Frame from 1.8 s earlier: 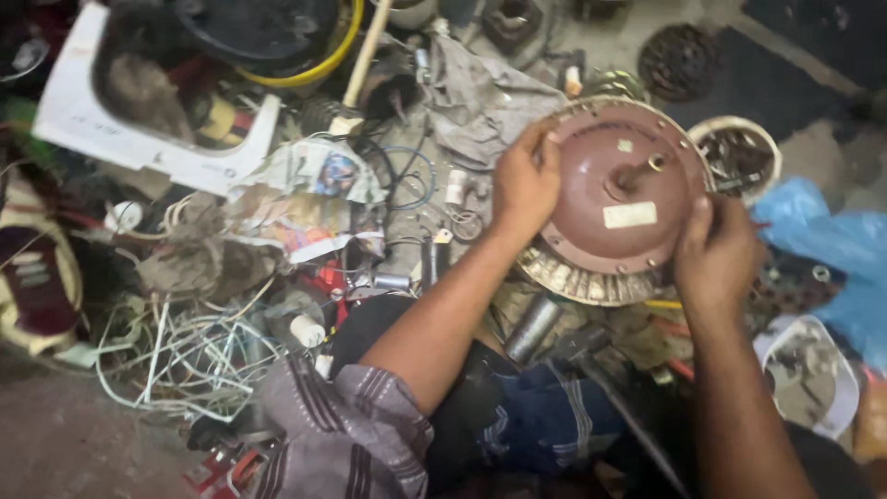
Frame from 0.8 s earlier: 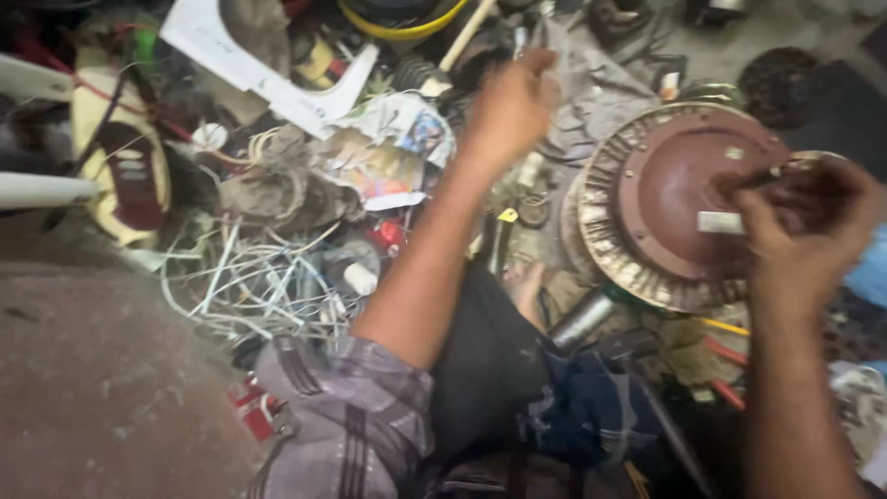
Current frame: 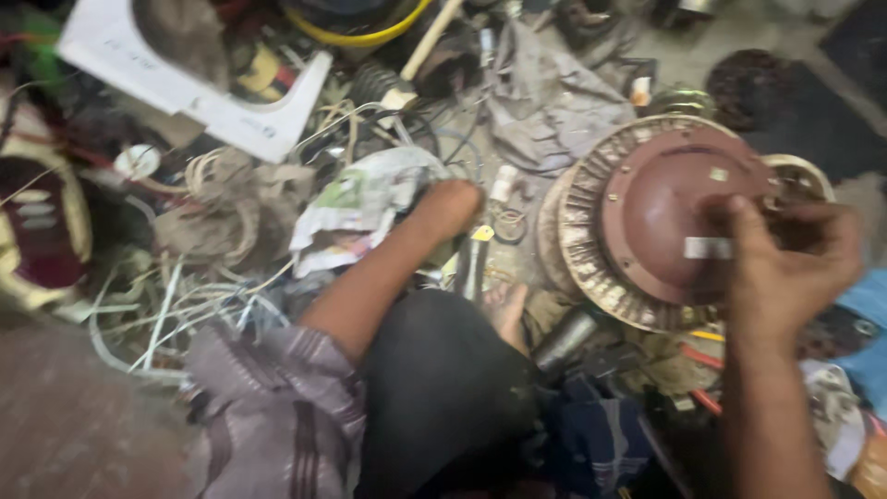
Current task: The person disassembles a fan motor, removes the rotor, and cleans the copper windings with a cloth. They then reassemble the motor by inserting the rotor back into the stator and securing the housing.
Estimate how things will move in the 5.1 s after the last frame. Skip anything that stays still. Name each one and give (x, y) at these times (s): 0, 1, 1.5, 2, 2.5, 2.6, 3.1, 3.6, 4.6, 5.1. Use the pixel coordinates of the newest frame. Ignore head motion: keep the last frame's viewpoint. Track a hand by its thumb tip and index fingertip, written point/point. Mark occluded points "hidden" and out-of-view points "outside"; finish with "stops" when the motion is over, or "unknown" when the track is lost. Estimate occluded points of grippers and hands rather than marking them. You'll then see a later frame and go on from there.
maroon fan motor with cream rim: (672, 219) (673, 234) (682, 232) (687, 228) (690, 237) (684, 239) (685, 239) (661, 208) stops
flat pale yellow tool: (478, 259) (478, 259) (478, 259) (478, 259) (478, 259) (478, 259) (478, 259) (478, 259) (447, 235) (442, 256)
left hand: (471, 213)/(472, 209) (642, 284)/(643, 268) (648, 284)/(626, 263) (654, 283)/(642, 263) (644, 291)/(644, 272) (642, 294)/(646, 279) (640, 292)/(643, 276) (440, 208)/(452, 196) (450, 206)/(449, 202) (465, 195)/(469, 177)
right hand: (740, 203)/(783, 212) (735, 217)/(759, 217) (877, 382)/(876, 386) (853, 387)/(850, 385) (843, 391)/(842, 391) (839, 390)/(840, 390) (841, 395)/(844, 398) (539, 319)/(536, 278) (473, 245)/(477, 217) (495, 228)/(522, 208)

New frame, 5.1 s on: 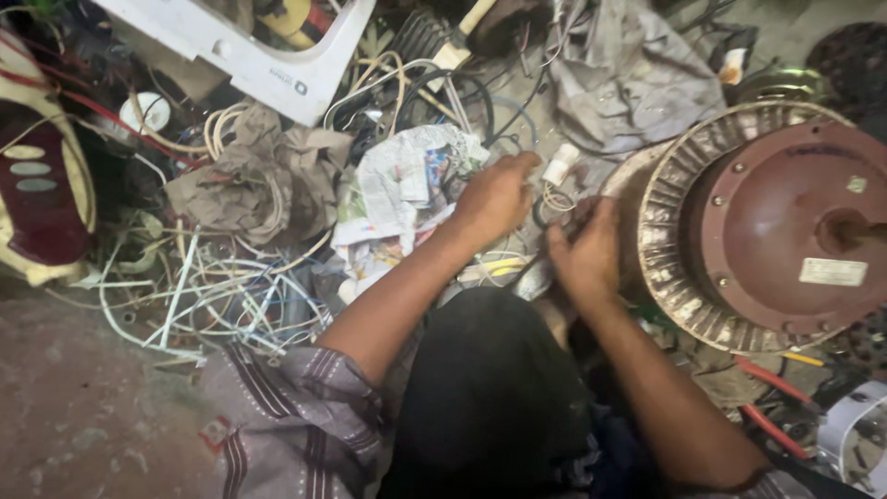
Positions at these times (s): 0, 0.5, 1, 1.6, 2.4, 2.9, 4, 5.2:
small white capacitor: (560, 164) (559, 165) (531, 171) stops
left hand: (528, 186)/(536, 164) (548, 172)/(548, 153) (481, 184)/(492, 179) (556, 234)/(578, 228) (542, 217)/(504, 196) (502, 243)/(483, 225) (694, 331)/(694, 309) (745, 191)/(733, 137)
right hand: (557, 225)/(591, 204) (575, 207)/(584, 184) (582, 215)/(596, 201) outside outside outside (785, 441)/(781, 396) outside

